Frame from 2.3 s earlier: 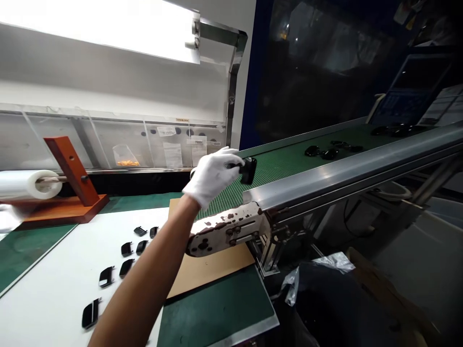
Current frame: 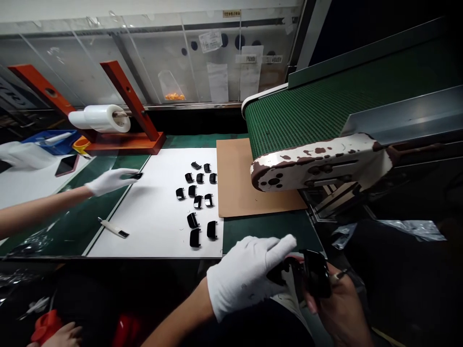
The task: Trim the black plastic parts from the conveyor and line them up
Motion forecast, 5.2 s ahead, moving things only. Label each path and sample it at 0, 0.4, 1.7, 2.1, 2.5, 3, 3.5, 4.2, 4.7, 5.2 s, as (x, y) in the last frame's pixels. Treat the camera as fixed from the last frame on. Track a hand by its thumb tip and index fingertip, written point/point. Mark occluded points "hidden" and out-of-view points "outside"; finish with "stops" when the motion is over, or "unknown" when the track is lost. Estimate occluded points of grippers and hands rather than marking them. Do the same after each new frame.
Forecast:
glossy black plastic part: (281, 273) (269, 281) hidden hidden hidden (249, 207) stops
glossy black plastic part: (316, 274) (304, 277) hidden hidden hidden (262, 277) (263, 284) (273, 303) (267, 279) (263, 257)
slim trimming knife: (337, 277) (304, 300) hidden hidden hidden (287, 274) (299, 287) (285, 302) (300, 272) hidden
black plastic sprue: (298, 267) (286, 275) hidden hidden hidden (276, 276) (280, 278) (284, 273) (286, 271) hidden
left hand: (288, 286)/(300, 239) (283, 306)/(273, 245) (123, 330)/(136, 311) (197, 318)/(203, 295) (260, 205)/(256, 200) (276, 310)/(267, 244) (274, 293)/(265, 250) (289, 320)/(281, 278) (273, 280)/(276, 266) (285, 282)/(265, 226)
right hand: (313, 276)/(292, 264) (298, 268)/(288, 273) unknown

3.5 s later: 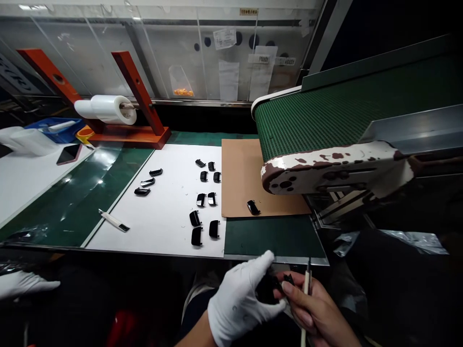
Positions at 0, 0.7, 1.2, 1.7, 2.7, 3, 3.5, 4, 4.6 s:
glossy black plastic part: (268, 287) (279, 307) (276, 283) (273, 260) (279, 286) (275, 285) (269, 284) (268, 282) (270, 273)
slim trimming knife: (306, 292) (290, 307) (305, 276) hidden hidden hidden hidden hidden (298, 289)
left hand: (279, 297)/(273, 252) (296, 325)/(288, 282) (276, 283)/(280, 269) (293, 287)/(274, 228) (306, 322)/(275, 242) (300, 313)/(272, 244) (296, 305)/(268, 245) (295, 303)/(267, 246) (295, 314)/(267, 237)
right hand: (279, 278)/(273, 278) (280, 299)/(275, 295) (294, 280)/(296, 275) unknown

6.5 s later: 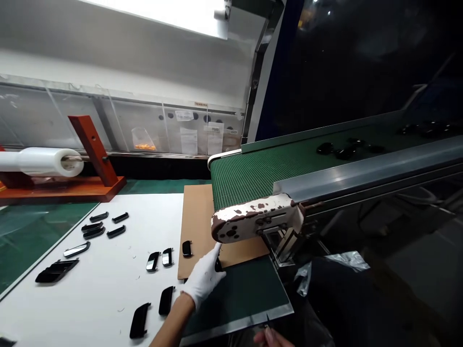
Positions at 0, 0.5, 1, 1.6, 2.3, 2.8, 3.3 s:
glossy black plastic part: (218, 264) (228, 322) (225, 337) outside (233, 345) (229, 339) (228, 332)
slim trimming knife: hidden (269, 343) (258, 331) (249, 327) (247, 327) (245, 328) (244, 332)
left hand: (221, 271)/(224, 240) (232, 326)/(234, 281) outside/(227, 279) outside/(233, 286) outside/(232, 289) outside/(231, 289) outside/(229, 289)

